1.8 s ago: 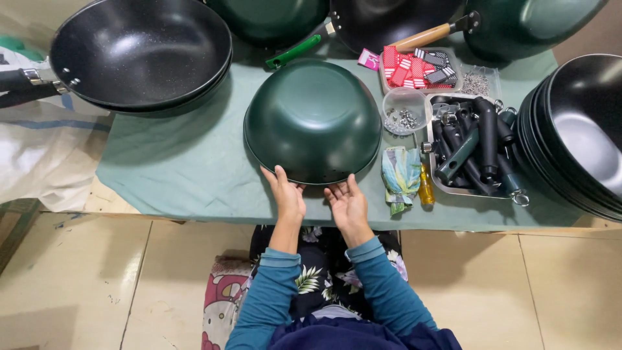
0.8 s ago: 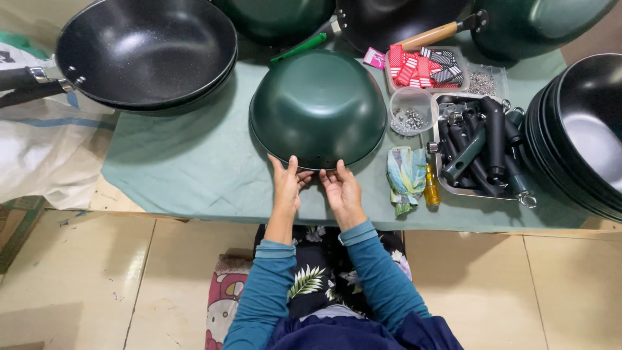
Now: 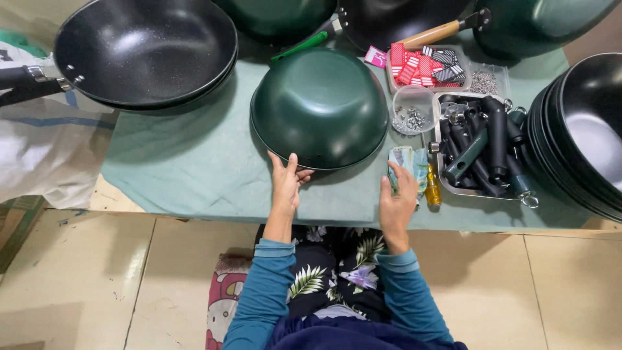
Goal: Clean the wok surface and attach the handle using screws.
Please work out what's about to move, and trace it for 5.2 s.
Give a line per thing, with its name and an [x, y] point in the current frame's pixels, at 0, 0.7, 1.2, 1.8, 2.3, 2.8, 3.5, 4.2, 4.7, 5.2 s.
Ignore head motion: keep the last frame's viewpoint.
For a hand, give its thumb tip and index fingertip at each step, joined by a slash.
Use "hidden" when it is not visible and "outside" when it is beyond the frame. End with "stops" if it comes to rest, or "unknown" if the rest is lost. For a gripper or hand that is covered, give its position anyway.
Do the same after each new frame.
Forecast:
green and blue patterned cloth: [408, 171] [334, 188] [309, 192] [311, 193] [311, 193] [314, 185] stops
shiny metal handle bracket: [434, 147] [434, 147] [434, 147] [434, 147] [434, 147] [434, 147] [436, 146] [441, 137] [347, 106] [321, 107]
left hand: [293, 155]/[266, 150] [291, 153]/[267, 149] [290, 157]/[280, 158] [295, 163]/[289, 164] [300, 173]/[287, 173] [383, 151]/[380, 150] [429, 155]/[431, 141] [437, 144]/[448, 131] [348, 114]/[352, 94] [329, 127]/[328, 107]
right hand: [385, 178]/[390, 162] [333, 193]/[328, 180] [314, 186]/[312, 175] [317, 185]/[319, 176] [325, 184]/[322, 177] [399, 151]/[395, 144] [443, 154]/[440, 141] [443, 144]/[449, 136] [350, 107]/[350, 102] [328, 118]/[324, 111]

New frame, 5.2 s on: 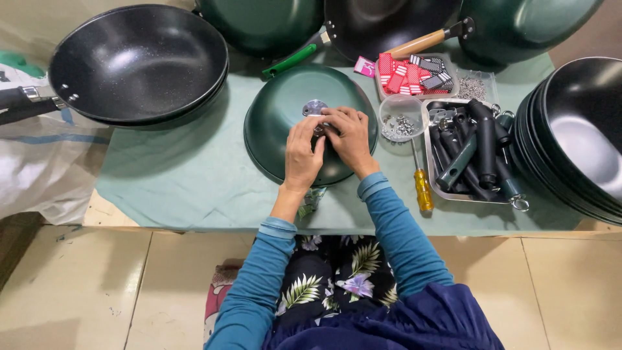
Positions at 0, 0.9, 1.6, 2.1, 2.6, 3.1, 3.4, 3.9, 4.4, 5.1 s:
left hand: [325, 136]/[323, 116] [386, 120]/[388, 118] [382, 116]/[380, 118] [383, 117]/[381, 118] [383, 117]/[380, 117] [382, 116]/[380, 117] [383, 116]/[381, 116] [385, 116]/[386, 111] [348, 129]/[357, 119] [272, 170]/[255, 170]
right hand: [324, 127]/[320, 121] [404, 115]/[399, 112] [393, 126]/[391, 125] [395, 126]/[391, 130] [403, 120]/[406, 121] [388, 122]/[393, 123] [386, 117]/[390, 121] [397, 100]/[400, 104] [369, 104]/[368, 99] [299, 140]/[311, 127]

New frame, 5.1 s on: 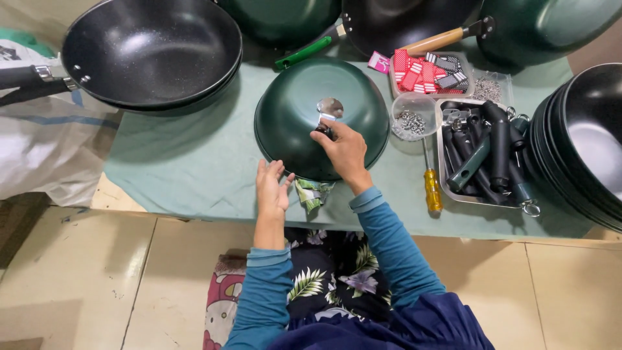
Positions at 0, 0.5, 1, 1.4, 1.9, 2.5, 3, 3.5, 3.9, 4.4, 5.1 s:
dark green wok without handle: [322, 120] [322, 117] [320, 105] stops
shiny metal handle bracket: [328, 115] [344, 112] [359, 122] [342, 142] [330, 158] stops
left hand: [280, 162]/[262, 162] [292, 166]/[278, 162] [317, 154]/[310, 147] [317, 152]/[323, 152] [314, 146]/[326, 147] [330, 145]/[331, 164] [329, 150]/[331, 159] [331, 147]/[334, 156] [330, 145]/[334, 155] [328, 148]/[331, 152] [326, 147]/[330, 151]
right hand: [310, 134]/[322, 120] [340, 133]/[343, 124] [351, 144]/[354, 135] [335, 168]/[337, 158] [324, 183]/[323, 174] [324, 183]/[322, 173] [326, 184]/[325, 175] [325, 184]/[323, 175] [323, 182]/[323, 172] [379, 157]/[364, 160] [364, 178]/[367, 159]

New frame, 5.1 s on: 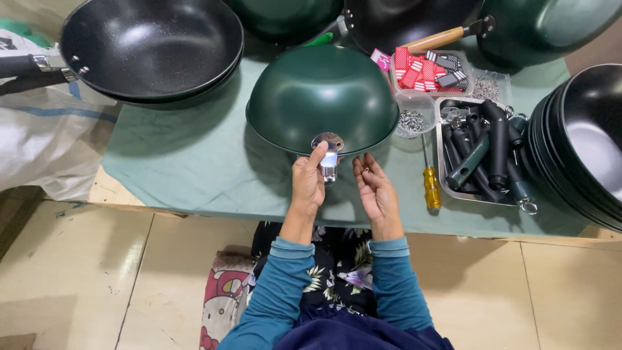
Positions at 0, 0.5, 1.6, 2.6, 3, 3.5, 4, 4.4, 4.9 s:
right hand: [363, 176]/[366, 157] [361, 178]/[362, 157] [339, 150]/[344, 149] [336, 138]/[330, 128] [334, 132]/[328, 124] [337, 135]/[328, 128] [337, 138]/[326, 132] [345, 139]/[333, 134] [355, 153]/[355, 144]

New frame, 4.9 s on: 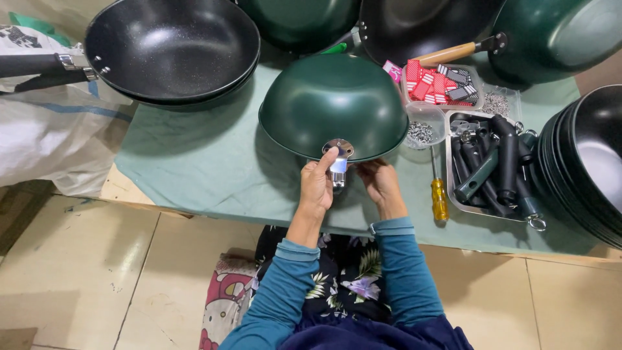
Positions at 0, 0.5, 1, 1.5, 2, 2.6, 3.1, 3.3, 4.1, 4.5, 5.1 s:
shiny metal handle bracket: [338, 160] [341, 157] [338, 149] stops
left hand: [337, 150]/[338, 159] [341, 146]/[341, 157] [337, 142]/[337, 154] [340, 135]/[340, 146] stops
right hand: [363, 162]/[363, 152] [397, 176]/[395, 162] [390, 152]/[388, 134] [345, 126]/[341, 116] [343, 131]/[339, 127] [342, 128]/[339, 132] [346, 133]/[338, 126] [345, 129]/[339, 132] [348, 142]/[350, 137] [348, 128]/[346, 124] [343, 127]/[339, 129]

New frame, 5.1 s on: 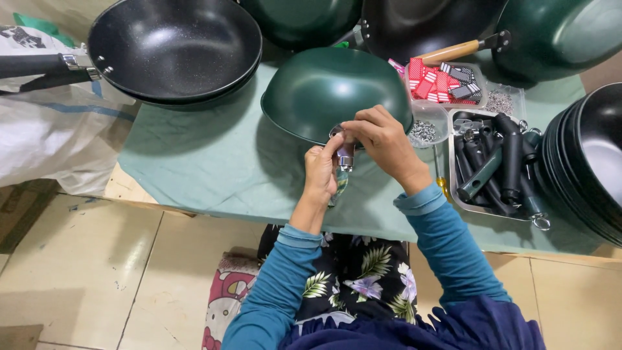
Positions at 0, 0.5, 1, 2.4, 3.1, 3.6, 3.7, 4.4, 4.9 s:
dark green wok without handle: [336, 98] [338, 99] [337, 98] [339, 100] [337, 99] [336, 101] [336, 101] [333, 116] [330, 121]
shiny metal handle bracket: [344, 147] [347, 148] [346, 146] [346, 144] [343, 147] [339, 150] [339, 151] [325, 182] [323, 184]
left hand: [345, 134]/[344, 143] [345, 133]/[348, 143] [343, 133]/[347, 140] [345, 130]/[345, 145] [343, 132]/[344, 147] [338, 134]/[339, 148] [339, 134]/[339, 149] [324, 166]/[321, 182] [318, 174]/[320, 187]
right hand: [348, 124]/[344, 126] [350, 128]/[349, 127] [351, 125]/[350, 128] [380, 132]/[352, 119] [346, 127]/[348, 128] [344, 130]/[349, 133] [344, 132]/[348, 135] [327, 166]/[329, 167] [327, 170]/[328, 170]

